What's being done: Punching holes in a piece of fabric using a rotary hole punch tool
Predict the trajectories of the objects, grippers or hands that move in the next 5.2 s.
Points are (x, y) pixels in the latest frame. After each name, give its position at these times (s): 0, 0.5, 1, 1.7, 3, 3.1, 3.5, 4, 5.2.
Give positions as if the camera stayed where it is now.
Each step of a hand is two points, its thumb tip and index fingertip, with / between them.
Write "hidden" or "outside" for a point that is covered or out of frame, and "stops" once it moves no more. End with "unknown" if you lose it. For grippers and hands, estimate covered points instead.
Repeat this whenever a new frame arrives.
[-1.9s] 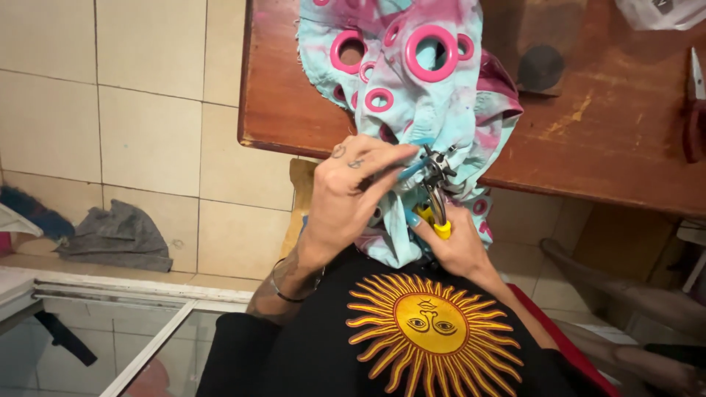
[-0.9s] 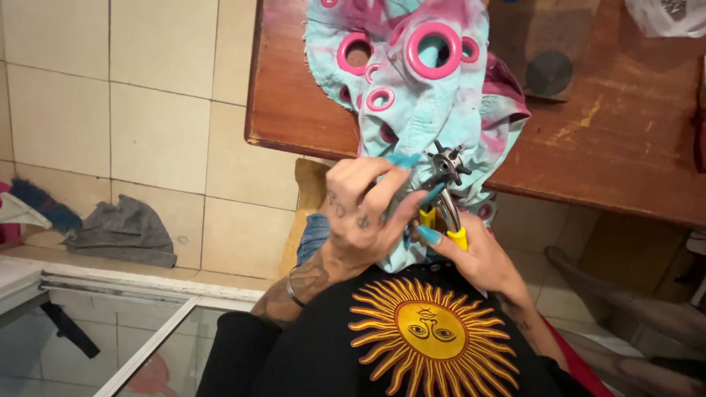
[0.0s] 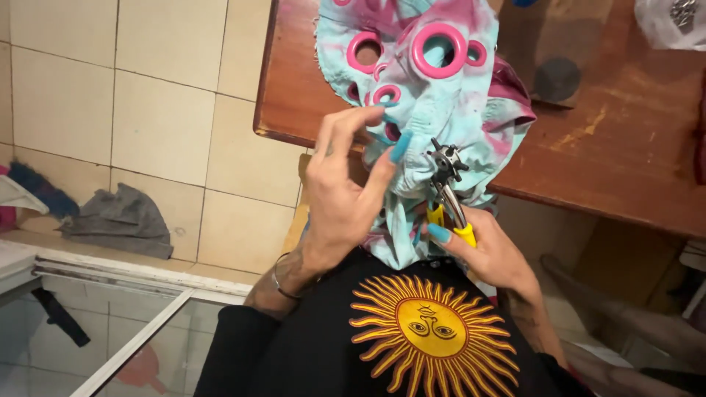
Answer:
rotary hole punch with yellow handles: (448, 196) (463, 188) (461, 191) (458, 191) (444, 192) (449, 196) (458, 193) (455, 190) (452, 192)
left hand: (391, 148)/(385, 114) (403, 154)/(408, 141) (410, 155)/(404, 124) (414, 165)/(427, 139) (413, 167)/(401, 125) (411, 169)/(399, 127) (416, 178)/(416, 139) (409, 174)/(417, 142) (418, 166)/(431, 143)
right hand: (431, 233)/(439, 242) (445, 230)/(454, 240) (444, 230)/(458, 239) (449, 230)/(438, 232) (423, 218)/(436, 228) (427, 221)/(438, 233) (441, 227)/(454, 233) (439, 231)/(452, 237) (434, 224)/(430, 231)

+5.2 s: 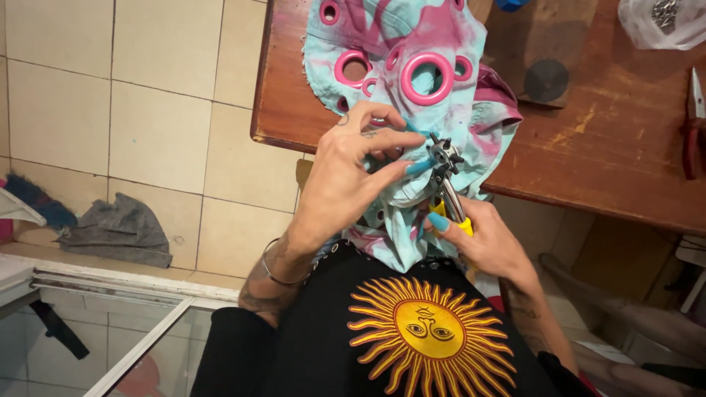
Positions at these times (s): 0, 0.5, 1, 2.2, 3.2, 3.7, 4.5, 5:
rotary hole punch with yellow handles: (447, 189) (443, 186) (448, 192) (445, 186) (446, 192) (443, 194) (441, 187) (427, 190)
light blue and pink fabric garment with pink grommets: (414, 112) (415, 113) (418, 110) (420, 107) (401, 115) (400, 120) stops
left hand: (412, 163)/(425, 140) (411, 162)/(425, 139) (406, 159)/(409, 135) (417, 146)/(410, 143) (412, 193)/(412, 181) (401, 185)/(404, 180) (414, 192)/(404, 175) (435, 182)/(401, 147)
right hand: (431, 220)/(427, 228) (422, 210)/(434, 219) (433, 222)/(417, 224) (426, 219)/(439, 235) (426, 229)/(444, 240) (426, 232)/(444, 235) (418, 214)/(438, 228) (420, 224)/(428, 216)

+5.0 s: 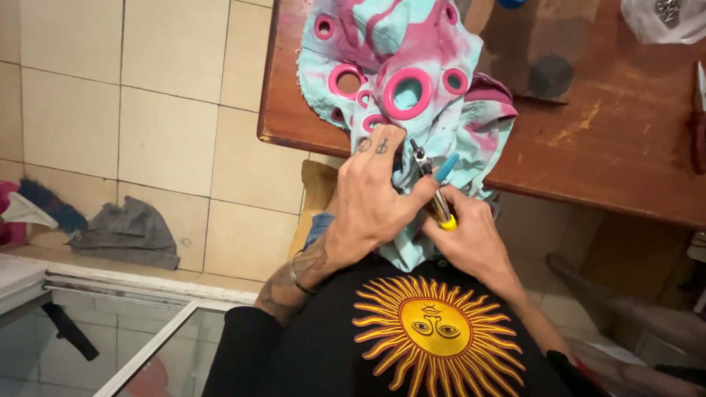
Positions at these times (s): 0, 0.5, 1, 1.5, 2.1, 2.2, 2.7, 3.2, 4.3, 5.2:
rotary hole punch with yellow handles: (432, 185) (446, 195) (457, 182) (449, 187) (444, 187) (447, 181) (447, 203) (444, 215) (466, 198) (477, 200)
light blue and pink fabric garment with pink grommets: (408, 116) (415, 106) (418, 104) (410, 103) (417, 99) (411, 100) (410, 102) (405, 109) (448, 94) (469, 96)
left hand: (440, 175)/(406, 141) (448, 183)/(405, 138) (423, 182)/(421, 171) (375, 158)/(383, 149) (418, 170)/(417, 155) (424, 175)/(422, 165) (394, 148)/(393, 134) (429, 218)/(420, 171) (431, 181)/(437, 175) (468, 163)/(464, 158)
right hand: (426, 220)/(433, 212) (439, 237)/(436, 200) (442, 241)/(435, 234) (448, 239)/(425, 216) (441, 235)/(438, 229) (445, 234)/(435, 229) (440, 234)/(446, 223) (432, 249)/(428, 232) (456, 246)/(437, 217) (468, 255)/(441, 240)

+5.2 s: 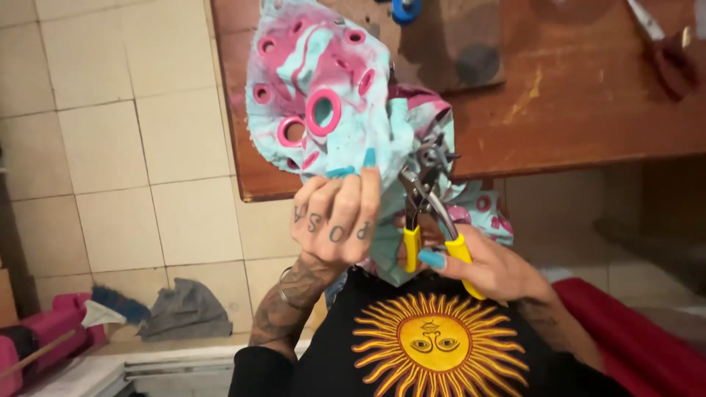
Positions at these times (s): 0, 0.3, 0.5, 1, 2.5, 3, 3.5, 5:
rotary hole punch with yellow handles: (427, 202) (449, 188) (451, 206) (447, 211) (447, 193) (443, 198) (447, 193) (455, 192)
light blue and pink fabric garment with pink grommets: (353, 124) (357, 128) (359, 129) (358, 121) (338, 137) (330, 139) (329, 137) (336, 134)
left hand: (369, 180)/(375, 174) (381, 200)/(382, 192) (396, 208)/(387, 200) (394, 195)/(404, 189) (385, 191)/(396, 182) (378, 196)/(394, 186) (378, 201)/(395, 188) (401, 240)/(407, 232)
right hand: (430, 256)/(407, 248) (430, 250)/(419, 228) (428, 244)/(423, 231) (433, 245)/(426, 237) (434, 234)/(438, 231) (433, 231)/(444, 225) (430, 225)/(435, 222) (444, 233)/(459, 241)

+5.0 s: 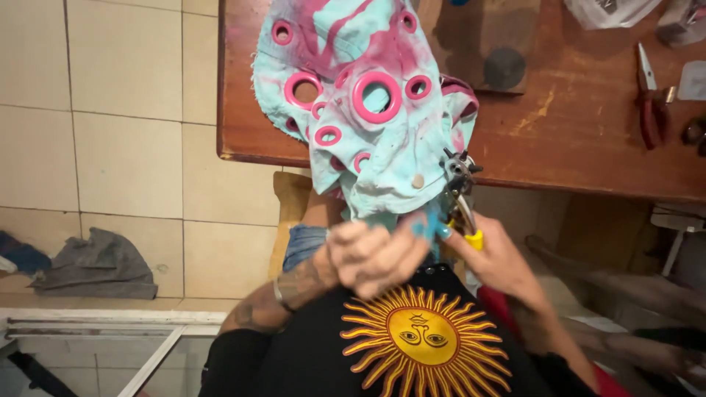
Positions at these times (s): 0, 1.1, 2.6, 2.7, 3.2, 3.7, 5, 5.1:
rotary hole punch with yellow handles: (460, 197) (531, 194) (459, 226) (461, 223) (470, 203) (462, 209) stops
light blue and pink fabric garment with pink grommets: (370, 112) (506, 127) (424, 116) (419, 115) (412, 110) (398, 113) (386, 115) (388, 114)
left hand: (421, 241)/(428, 233) (532, 146)/(531, 148) (468, 169)/(446, 156) (456, 168)/(438, 163) (455, 174)/(436, 169) (472, 175)/(424, 147) (452, 175)/(404, 164) (451, 179)/(406, 162)
right hand: (442, 236)/(454, 246) (480, 221)/(483, 216) (444, 245)/(452, 223) (444, 244)/(447, 230) (451, 227)/(448, 234) (440, 223)/(446, 218) (444, 232)/(440, 225) (446, 237)/(442, 240)

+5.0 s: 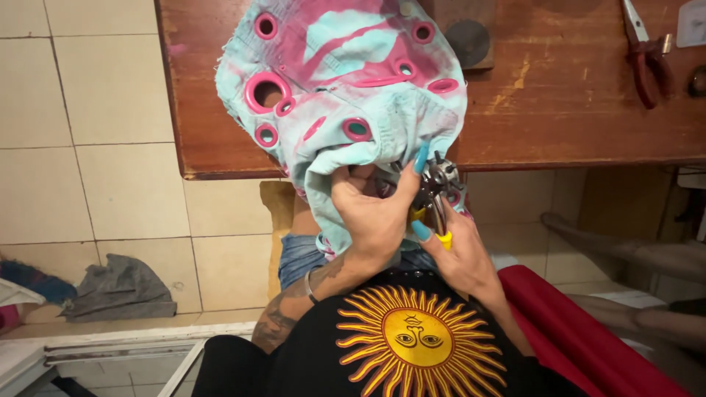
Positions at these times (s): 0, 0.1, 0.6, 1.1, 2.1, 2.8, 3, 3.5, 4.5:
rotary hole punch with yellow handles: (435, 198) (435, 198) (433, 195) (433, 193) (433, 188) (432, 181) (437, 184) (428, 197) (425, 192)
left hand: (421, 164)/(372, 157) (422, 168)/(374, 154) (413, 164)/(373, 152) (413, 155)/(379, 137) (423, 169)/(375, 140) (438, 186)/(393, 162) (439, 187)/(392, 161) (419, 153)/(395, 137) (415, 157)/(389, 136)
right hand: (419, 225)/(417, 217) (422, 230)/(421, 233) (421, 215)/(414, 228) (420, 218)/(405, 225) (401, 211)/(401, 220) (409, 227)/(416, 218) (418, 232)/(422, 216) (415, 227)/(422, 239) (406, 218)/(417, 225)

